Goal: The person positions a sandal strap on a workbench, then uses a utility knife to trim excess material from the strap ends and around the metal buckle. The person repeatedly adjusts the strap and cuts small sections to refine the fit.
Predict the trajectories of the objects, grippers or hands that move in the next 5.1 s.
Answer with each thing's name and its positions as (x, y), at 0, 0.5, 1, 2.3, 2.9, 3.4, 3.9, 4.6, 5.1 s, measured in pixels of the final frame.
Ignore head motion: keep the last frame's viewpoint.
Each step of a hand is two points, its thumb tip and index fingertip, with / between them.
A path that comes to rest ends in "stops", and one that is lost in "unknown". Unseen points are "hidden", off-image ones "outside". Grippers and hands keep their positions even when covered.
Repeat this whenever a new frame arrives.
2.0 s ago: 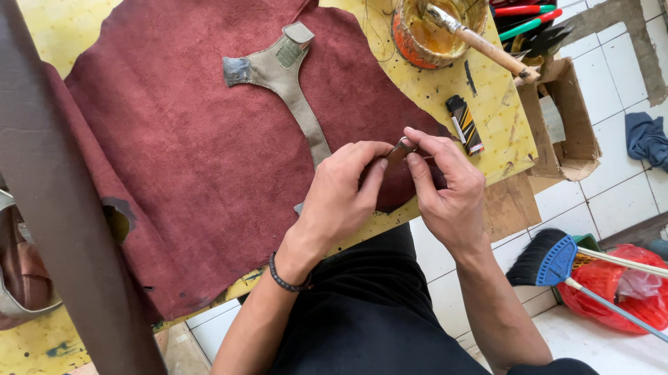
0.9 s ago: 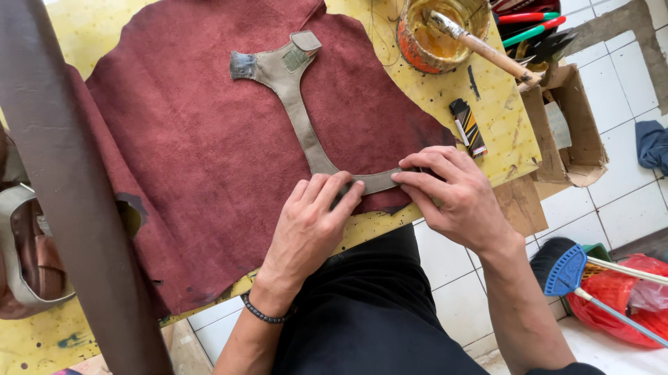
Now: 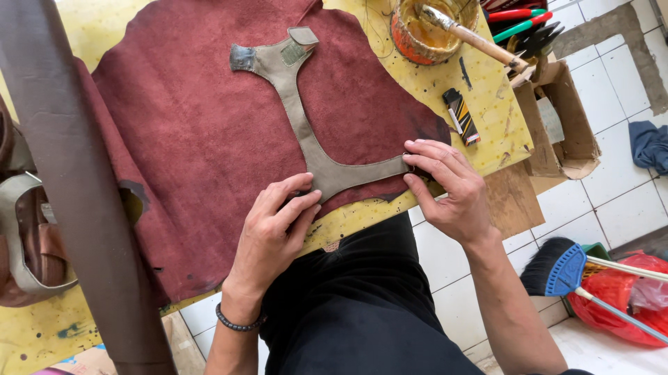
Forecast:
grey-green sandal strap with metal buckle: (304, 133) (301, 137) (295, 152) (288, 137) (296, 130) (304, 127) (299, 126) (299, 126) (300, 135)
red utility knife: hidden hidden hidden hidden hidden (644, 14) (580, 131) (432, 184) (440, 178)
left hand: (319, 204)/(321, 195) (389, 182)/(393, 163) (392, 181)/(394, 163) (385, 173)/(387, 155) (394, 170)/(396, 148) (400, 172)/(400, 146) (471, 173)/(468, 139) (379, 159)/(380, 135) (392, 161)/(391, 159)
right hand: (403, 172)/(402, 159) (416, 160)/(413, 146) (488, 118)/(487, 111) outside/(535, 15) outside/(540, 11) outside (657, 129)/(641, 111) (418, 176)/(409, 172) (421, 178)/(421, 159)

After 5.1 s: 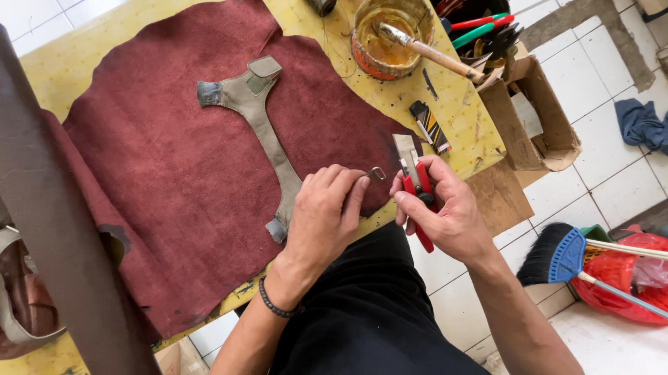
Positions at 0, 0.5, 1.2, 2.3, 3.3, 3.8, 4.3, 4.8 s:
grey-green sandal strap with metal buckle: (279, 159) (271, 170) (279, 177) (272, 178) stops
red utility knife: (416, 193) (378, 195) (330, 219) (339, 220) (341, 220) (342, 219) (346, 220) (348, 221)
left hand: (367, 180)/(367, 177) (340, 211)/(338, 209) (288, 219)/(296, 227) (283, 223)/(294, 224) (284, 217)/(294, 219) stops
right hand: (398, 194)/(396, 175) (349, 198)/(350, 186) (315, 222)/(308, 222) (325, 223)/(318, 218) (325, 223)/(316, 216) (325, 221)/(316, 214) (328, 222)/(320, 217) (330, 223)/(323, 218)

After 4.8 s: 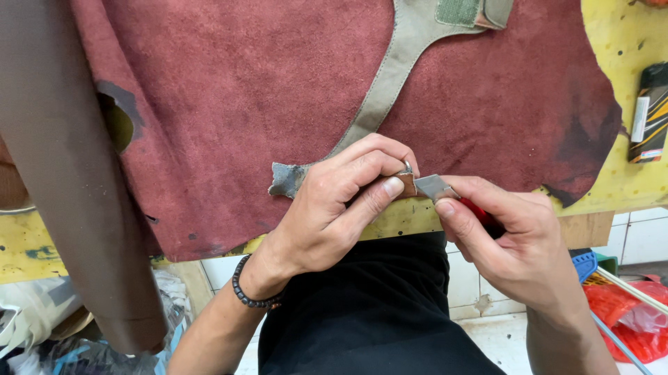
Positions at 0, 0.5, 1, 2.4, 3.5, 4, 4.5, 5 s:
grey-green sandal strap with metal buckle: (379, 101) (381, 99) (377, 102) (364, 83) (360, 85) (360, 86) (361, 78) (357, 77)
red utility knife: (471, 209) (470, 209) (473, 212) (471, 201) (468, 191) (458, 192) stops
left hand: (399, 178)/(409, 190) (401, 179)/(409, 190) (399, 177)/(407, 192) (433, 195)/(399, 205) (396, 150)/(394, 157) (392, 151)/(389, 159) (385, 149)/(388, 152) (375, 147)/(377, 157)
right hand: (441, 201)/(428, 187) (441, 202)/(428, 187) (440, 209)/(431, 191) (435, 182)/(423, 172) (449, 182)/(439, 165) (437, 182)/(428, 160) (428, 178)/(418, 156) (434, 179)/(421, 165)

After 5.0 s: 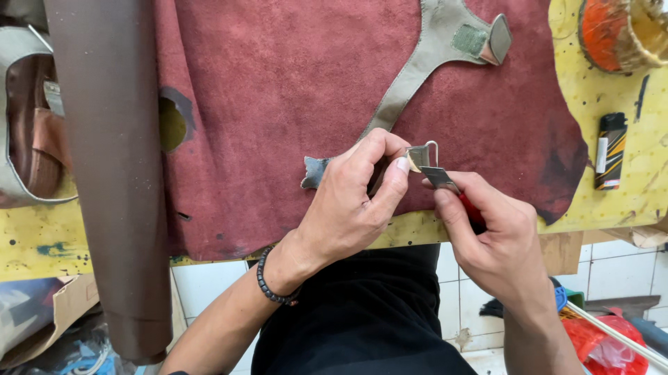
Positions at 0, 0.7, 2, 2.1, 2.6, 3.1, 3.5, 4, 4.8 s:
grey-green sandal strap with metal buckle: (392, 105) (395, 109) (397, 115) stops
red utility knife: (464, 203) (462, 197) (446, 211) (446, 212) (445, 210) (460, 195) (462, 199) (463, 201) (443, 203)
left hand: (404, 161)/(403, 171) (433, 180)/(400, 194) (403, 175)/(398, 186) (403, 175)/(397, 185) (396, 170)/(396, 183) (400, 179)/(394, 189) (396, 187)/(386, 199) (408, 183)/(393, 191) (401, 176)/(399, 183)
right hand: (445, 193)/(434, 182) (435, 172)/(432, 172) (431, 204)/(418, 186) (430, 200)/(418, 184) (430, 201)/(415, 192) (428, 170)/(430, 174) (435, 174)/(433, 170) (427, 180)/(429, 181) (426, 191)/(421, 195)

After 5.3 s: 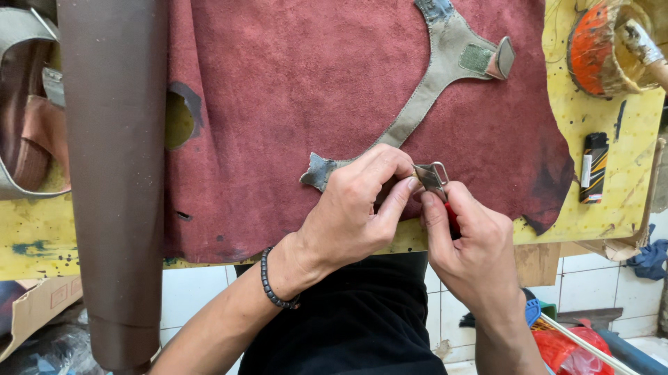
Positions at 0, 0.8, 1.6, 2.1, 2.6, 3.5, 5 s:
grey-green sandal strap with metal buckle: (405, 123) (408, 121) (408, 120) (410, 121) (407, 122) (413, 120) (430, 95)
red utility knife: (449, 211) (454, 215) (468, 204) (487, 219) (451, 220) (474, 201) (533, 177)
left hand: (409, 179)/(407, 186) (413, 182)/(407, 190) (441, 200)/(413, 194) (419, 184)/(414, 189) (417, 183)/(418, 190) (414, 194)/(401, 202) (460, 156)/(464, 152)
right hand: (430, 197)/(435, 219) (436, 200)/(440, 214) (441, 178)/(439, 181) (465, 206)/(458, 187) (438, 207)/(430, 201) (437, 180)/(433, 172) (456, 165)/(484, 140)

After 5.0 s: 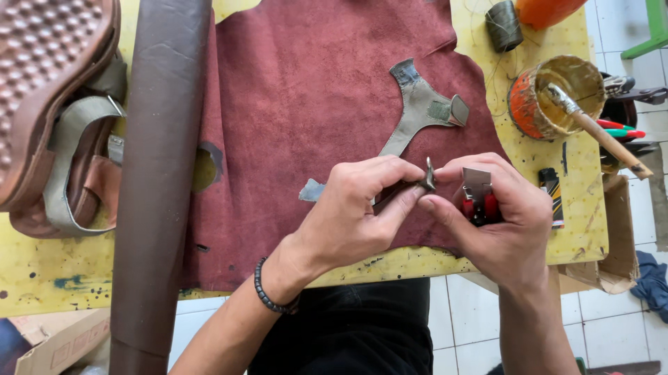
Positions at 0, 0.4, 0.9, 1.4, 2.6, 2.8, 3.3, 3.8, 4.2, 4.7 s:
grey-green sandal strap with metal buckle: (395, 147) (399, 156) (411, 162) (420, 159) (431, 164) (430, 162) (427, 161) (430, 162) (428, 162) (433, 158)
red utility knife: (479, 203) (485, 210) (502, 219) (482, 236) (438, 237) (439, 232) (438, 232) (445, 225) (447, 235) (445, 222)
left hand: (420, 189)/(424, 187) (425, 205)/(421, 211) (433, 221)/(427, 215) (433, 218)/(434, 226) (421, 197)/(427, 194) (421, 197)/(426, 196) (418, 196)/(422, 194) (422, 198)/(424, 193) (420, 198)/(423, 192) (419, 191)/(423, 190)
right hand: (422, 197)/(440, 177) (436, 200)/(439, 203) (449, 204)/(452, 210) (457, 213)/(451, 213) (427, 241)/(450, 186) (426, 236)/(450, 181) (425, 237)/(430, 184) (437, 225)/(430, 180) (424, 233)/(430, 179) (433, 224)/(427, 175)

